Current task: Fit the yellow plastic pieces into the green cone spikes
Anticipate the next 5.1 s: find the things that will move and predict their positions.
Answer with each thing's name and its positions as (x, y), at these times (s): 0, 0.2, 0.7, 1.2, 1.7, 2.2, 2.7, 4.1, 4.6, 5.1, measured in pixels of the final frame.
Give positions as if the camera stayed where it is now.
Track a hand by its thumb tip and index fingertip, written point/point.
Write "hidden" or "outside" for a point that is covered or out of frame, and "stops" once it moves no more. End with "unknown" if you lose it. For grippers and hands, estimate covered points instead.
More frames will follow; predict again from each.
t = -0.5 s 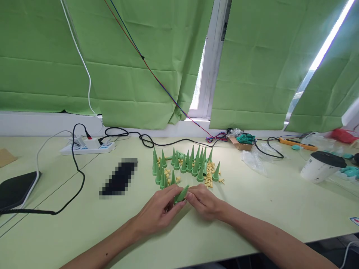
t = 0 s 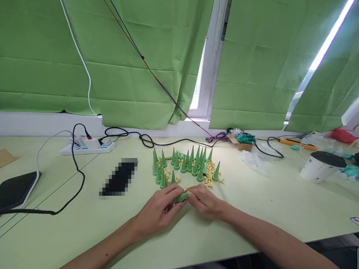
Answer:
left hand: (182, 203)/(186, 201) (181, 202)/(186, 201) (178, 201)/(185, 200) (181, 197)/(181, 186) (186, 197)/(179, 200) (180, 185)/(178, 199) (182, 190)/(179, 198) (182, 199)/(185, 185) (178, 199)/(187, 186) (176, 198)/(186, 187)
right hand: (186, 194)/(196, 203) (185, 194)/(195, 204) (185, 194)/(189, 206) (185, 191)/(194, 202) (188, 189)/(195, 199) (185, 192)/(192, 202) (184, 193)/(189, 203) (185, 192)/(195, 200) (186, 191)/(194, 202) (186, 192)/(193, 204)

